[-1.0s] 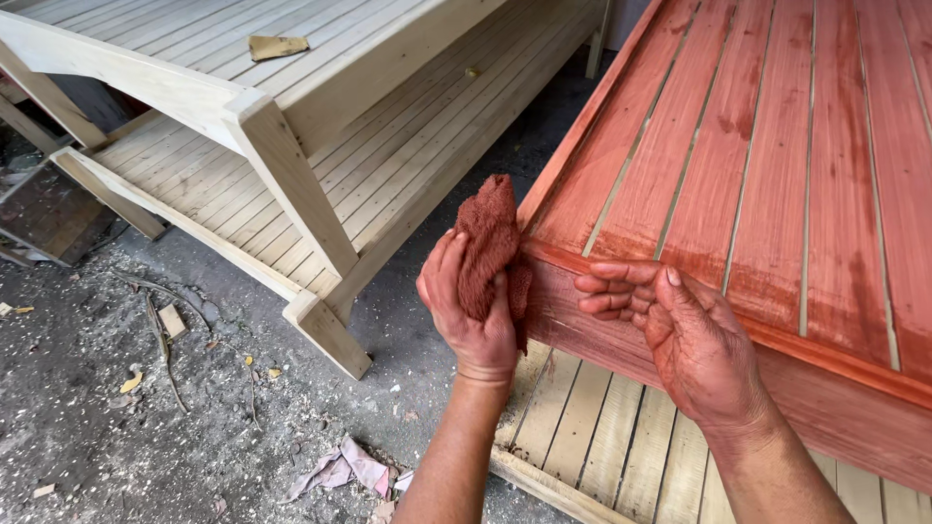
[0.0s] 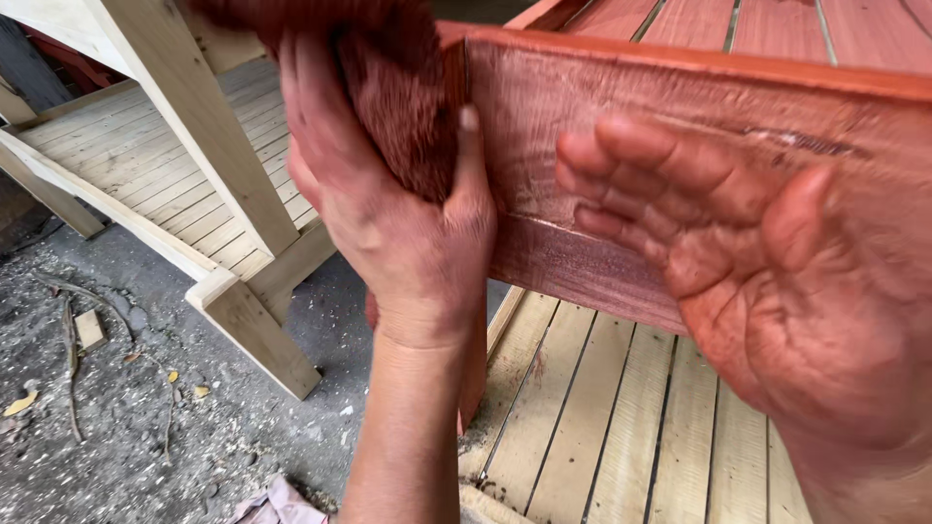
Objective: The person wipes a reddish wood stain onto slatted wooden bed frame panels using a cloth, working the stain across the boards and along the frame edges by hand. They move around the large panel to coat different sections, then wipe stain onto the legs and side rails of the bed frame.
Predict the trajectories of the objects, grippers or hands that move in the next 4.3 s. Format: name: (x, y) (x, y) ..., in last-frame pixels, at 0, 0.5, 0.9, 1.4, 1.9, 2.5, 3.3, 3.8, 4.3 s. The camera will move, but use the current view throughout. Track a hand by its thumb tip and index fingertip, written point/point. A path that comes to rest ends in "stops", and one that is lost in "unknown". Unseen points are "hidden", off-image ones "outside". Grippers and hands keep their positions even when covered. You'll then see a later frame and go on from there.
red-stained wiping cloth: (390, 95) (394, 160) (397, 196) (399, 237) (424, 350) (408, 282) (422, 368) (399, 219) hidden

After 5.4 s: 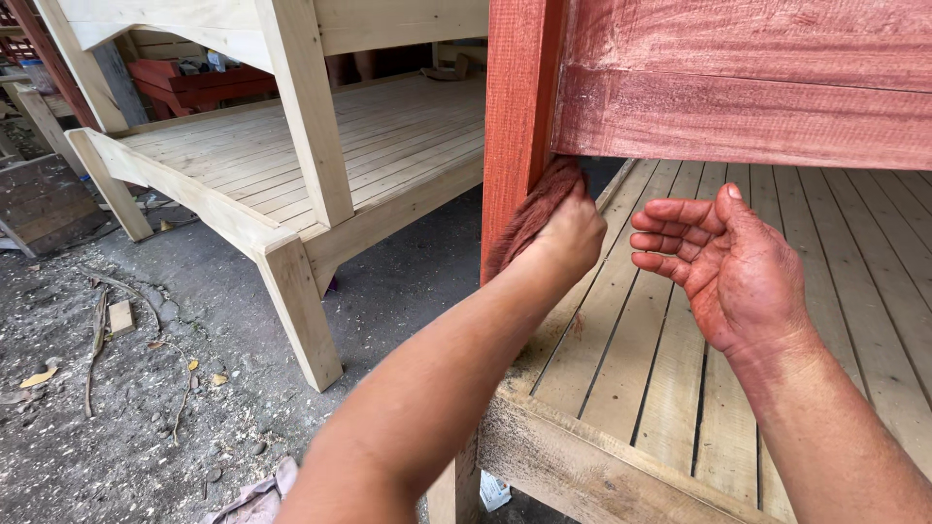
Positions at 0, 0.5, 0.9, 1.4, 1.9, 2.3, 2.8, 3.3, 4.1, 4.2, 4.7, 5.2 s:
red-stained wiping cloth: (536, 211) (529, 221) (524, 202) (506, 326) (516, 188) (513, 275) (494, 316) (526, 171) (501, 325) (500, 331) (538, 361) (541, 156)
left hand: (591, 238)/(580, 224) (574, 254)/(569, 246) (574, 239)/(565, 225) (547, 359)/(538, 349) (576, 234)/(573, 221) (561, 312)/(558, 301) (540, 364)/(541, 357) (566, 244)/(558, 245) (541, 368)/(532, 360) (541, 369)/(535, 363) (542, 336)/(540, 330) (541, 218)/(509, 135)
right hand: (735, 185)/(658, 208) (729, 211)/(658, 231) (743, 204)/(669, 225) (739, 231)/(669, 250) (740, 239)/(672, 259) (733, 247)/(664, 266) (727, 258)/(660, 277) (725, 251)/(659, 268) (734, 273)/(671, 289) (733, 275)/(669, 291) (721, 272)/(663, 288) (710, 246)/(652, 263)

